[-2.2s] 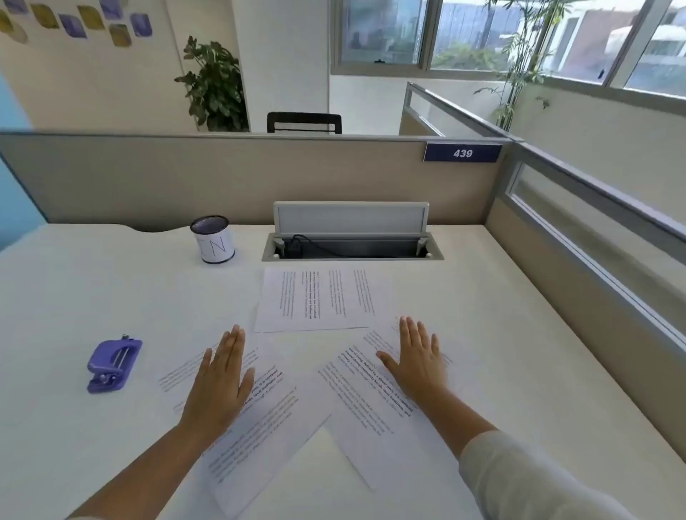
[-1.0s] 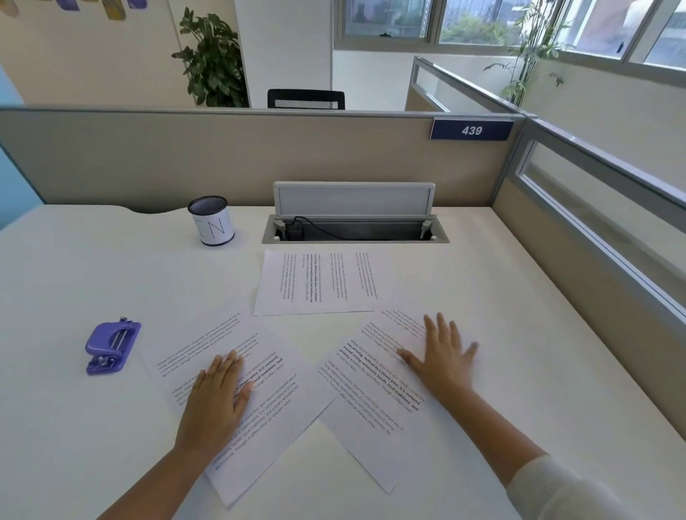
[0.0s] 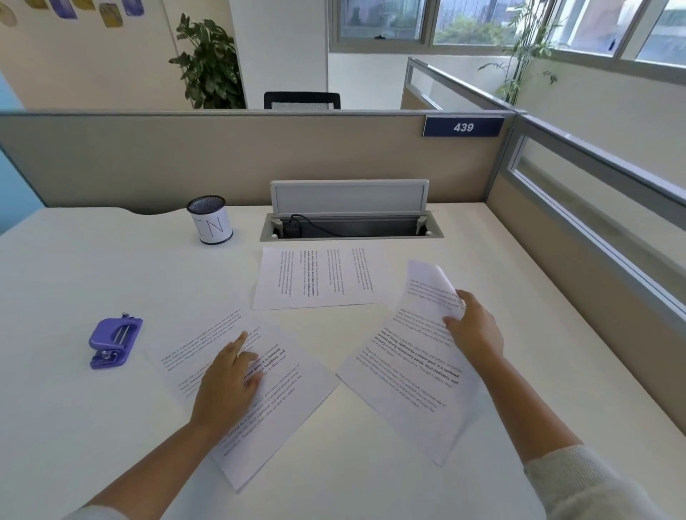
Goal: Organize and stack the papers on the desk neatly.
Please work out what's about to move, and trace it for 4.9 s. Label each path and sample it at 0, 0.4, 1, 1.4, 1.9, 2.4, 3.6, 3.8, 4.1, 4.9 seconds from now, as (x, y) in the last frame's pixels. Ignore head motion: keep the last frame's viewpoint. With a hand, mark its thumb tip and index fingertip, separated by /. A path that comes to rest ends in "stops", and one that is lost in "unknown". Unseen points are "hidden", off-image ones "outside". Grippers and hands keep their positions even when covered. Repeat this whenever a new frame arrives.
white printed paper sheet: (413, 365) (388, 325) (350, 263) (334, 262) (354, 311) (358, 328) (360, 333) (371, 331) (383, 325) hidden
white printed paper sheet: (241, 377) (241, 377) (241, 377) (241, 377) (241, 378) (234, 384) (247, 317) (302, 332) (331, 360) (349, 360)
left hand: (258, 380)/(255, 367) (328, 303)/(320, 282) (295, 253)/(298, 241) (284, 283)/(287, 275) (211, 360)/(168, 369) (214, 368)/(160, 391) (212, 278)/(206, 255) (253, 306)/(251, 283) (268, 349)/(267, 330) (306, 344)/(308, 345)
right hand: (452, 316)/(458, 291) (396, 286)/(391, 256) (398, 262)/(398, 251) (384, 290)/(379, 282) (402, 303)/(393, 302) (403, 317)/(399, 315) (406, 330)/(395, 319) (406, 331)/(394, 320) (404, 329)/(393, 321) (382, 317)/(378, 303)

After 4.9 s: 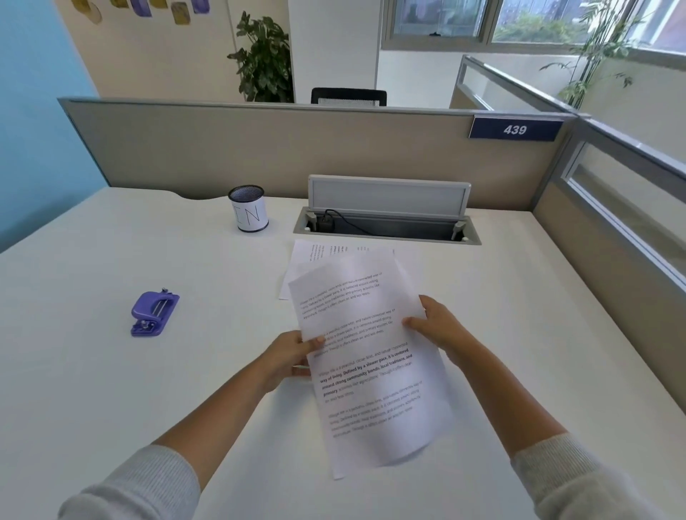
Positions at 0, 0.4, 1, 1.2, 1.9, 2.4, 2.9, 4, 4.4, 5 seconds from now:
white printed paper sheet: hidden hidden (357, 177) (357, 155) hidden hidden hidden hidden hidden hidden
white printed paper sheet: (367, 359) (355, 329) (354, 281) (349, 248) (318, 265) (278, 326) (280, 340) (288, 348) (288, 358) (241, 372)
white printed paper sheet: (338, 253) (338, 253) (338, 253) (338, 253) (338, 253) (338, 253) (381, 266) (386, 281) (339, 279) (287, 340)
left hand: (326, 338)/(327, 339) (309, 299)/(306, 293) (295, 251)/(296, 248) (292, 234)/(290, 236) (268, 288)/(268, 297) (234, 345)/(239, 344) (229, 355)/(235, 355) (234, 359)/(240, 361) (234, 358)/(244, 357) (248, 358)/(248, 355)
right hand: (405, 320)/(402, 305) (404, 292)/(410, 281) (412, 245)/(408, 238) (414, 228)/(413, 220) (398, 297)/(389, 280) (392, 315)/(394, 299) (380, 316)/(396, 302) (386, 337)/(382, 317) (400, 318)/(385, 315) (344, 354)/(334, 333)

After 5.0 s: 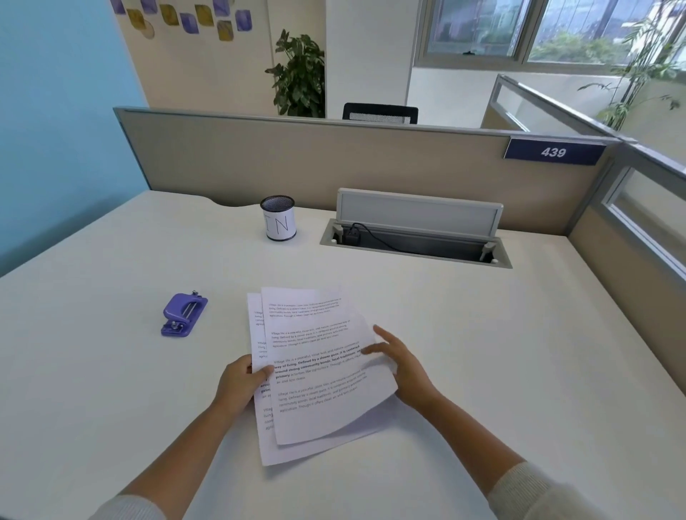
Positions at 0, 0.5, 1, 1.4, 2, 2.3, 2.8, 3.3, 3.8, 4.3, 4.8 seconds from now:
white printed paper sheet: (264, 381) (279, 355) hidden hidden hidden hidden hidden hidden hidden hidden hidden
white printed paper sheet: (324, 359) (345, 328) (349, 290) (349, 295) (321, 257) (330, 254) (341, 278) (329, 302) (331, 294) (345, 280) (346, 282)
left hand: (270, 366)/(271, 363) (291, 336)/(293, 322) (304, 290)/(301, 275) (305, 303)/(308, 291) (284, 273)/(297, 264) (297, 273)/(312, 258) (270, 274)/(277, 268) (263, 290)/(266, 284) (258, 288)/(268, 283) (266, 289)/(275, 280) (269, 302)/(272, 294)
right hand: (366, 371)/(359, 349) (395, 330)/(387, 331) (391, 300)/(390, 280) (389, 314)/(386, 297) (402, 315)/(402, 311) (385, 331)/(387, 318) (418, 318)/(412, 311) (412, 327)/(411, 316) (407, 346)/(406, 338) (412, 309)/(414, 299) (383, 306)/(382, 294)

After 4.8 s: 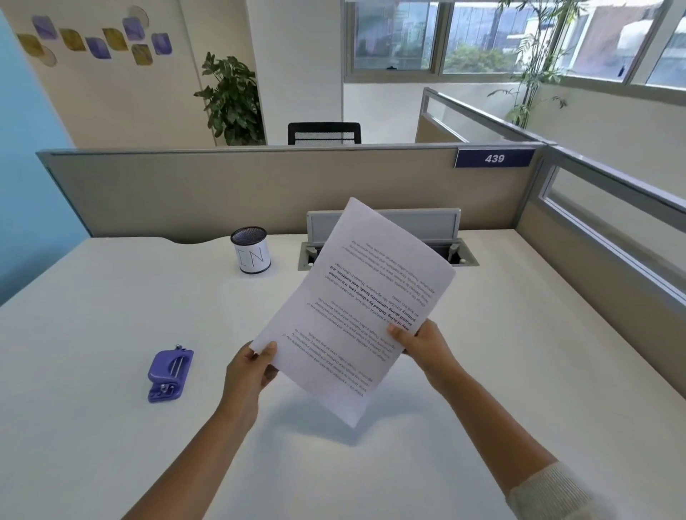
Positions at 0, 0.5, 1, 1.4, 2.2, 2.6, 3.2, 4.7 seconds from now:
white printed paper sheet: (354, 311) (340, 310) (328, 366) (316, 322) (346, 311) (344, 345) (348, 321) (358, 348)
left hand: (273, 344)/(275, 335) (289, 315)/(289, 311) (274, 317)/(281, 316) (258, 309)/(260, 305) (251, 327)/(250, 316) (258, 340)/(266, 331) (271, 348)/(273, 338) (296, 368)/(305, 365)
right hand: (389, 327)/(385, 315) (387, 304)/(380, 294) (392, 340)/(394, 322) (389, 356)/(388, 350) (413, 328)/(411, 320) (411, 352)/(414, 344) (386, 348)/(389, 330) (413, 344)/(399, 336)

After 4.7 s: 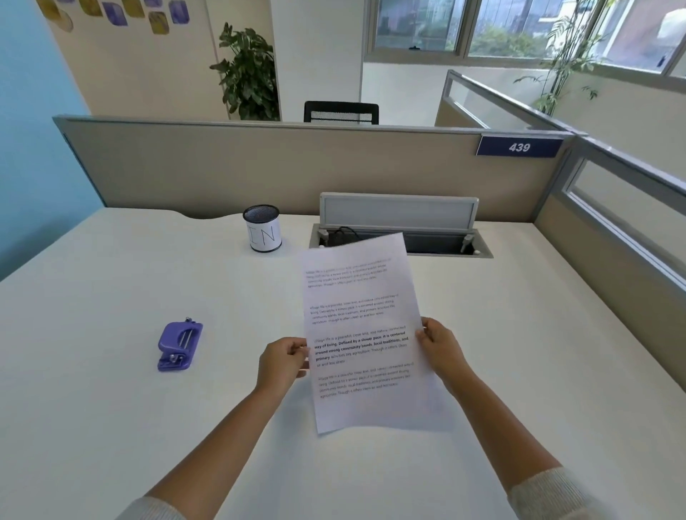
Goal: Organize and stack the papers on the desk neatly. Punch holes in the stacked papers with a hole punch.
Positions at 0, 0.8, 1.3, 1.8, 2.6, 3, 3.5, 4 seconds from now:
white printed paper sheet: (367, 332) (377, 356) (378, 356) (381, 351) (378, 358) (381, 356) (372, 351) (370, 366)
purple hole punch: (180, 344) (180, 344) (183, 342) (267, 347) (309, 351) (309, 352) stops
left hand: (303, 348)/(312, 346) (172, 330)/(149, 336) (178, 339)/(169, 343) (261, 344)/(257, 348) (305, 347)/(299, 355) (308, 348)/(301, 357) (314, 348)/(304, 361) (309, 350)/(301, 369)
right hand: (422, 332)/(408, 323) (424, 359)/(412, 355) (424, 359)/(412, 355) (426, 361)/(416, 356) (424, 359)/(414, 355) (431, 357)/(420, 351) (424, 349)/(411, 341) (420, 352)/(413, 364)

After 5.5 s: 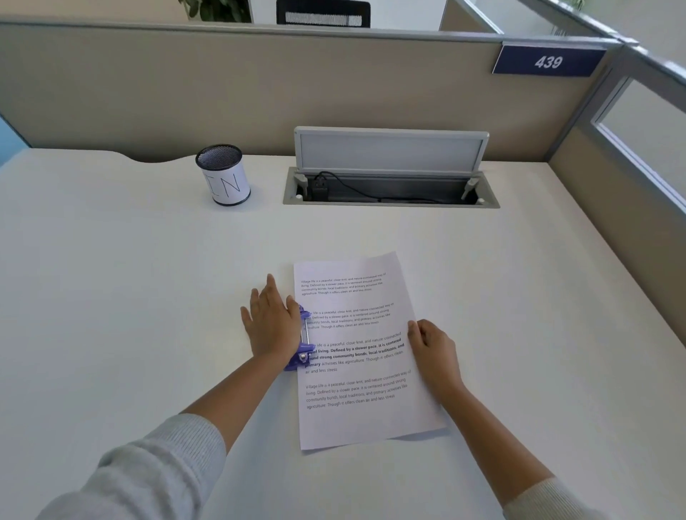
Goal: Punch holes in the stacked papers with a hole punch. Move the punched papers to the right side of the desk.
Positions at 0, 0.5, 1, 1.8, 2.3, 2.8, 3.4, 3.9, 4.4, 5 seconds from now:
white printed paper sheet: (361, 345) (360, 348) (363, 348) (404, 331) (409, 328) (408, 334) (402, 332) (426, 299) (411, 310) (510, 289)
purple hole punch: (297, 339) (297, 337) (295, 337) (233, 334) (165, 337) (159, 335) stops
left hand: (285, 297)/(265, 276) (288, 297)/(266, 279) (262, 312)/(252, 308) (217, 329)/(216, 319) (139, 334)/(144, 321) (128, 321)/(125, 321) (333, 361)/(324, 388) (345, 335)/(347, 345) (360, 353)/(356, 380) (468, 350)/(458, 330)
right hand: (412, 323)/(423, 345) (412, 323)/(424, 344) (417, 350)/(416, 340) (453, 352)/(447, 342) (462, 352)/(458, 342) (457, 357)/(461, 347) (475, 388)/(470, 355) (494, 357)/(483, 334) (468, 348)/(465, 346) (573, 353)/(562, 340)

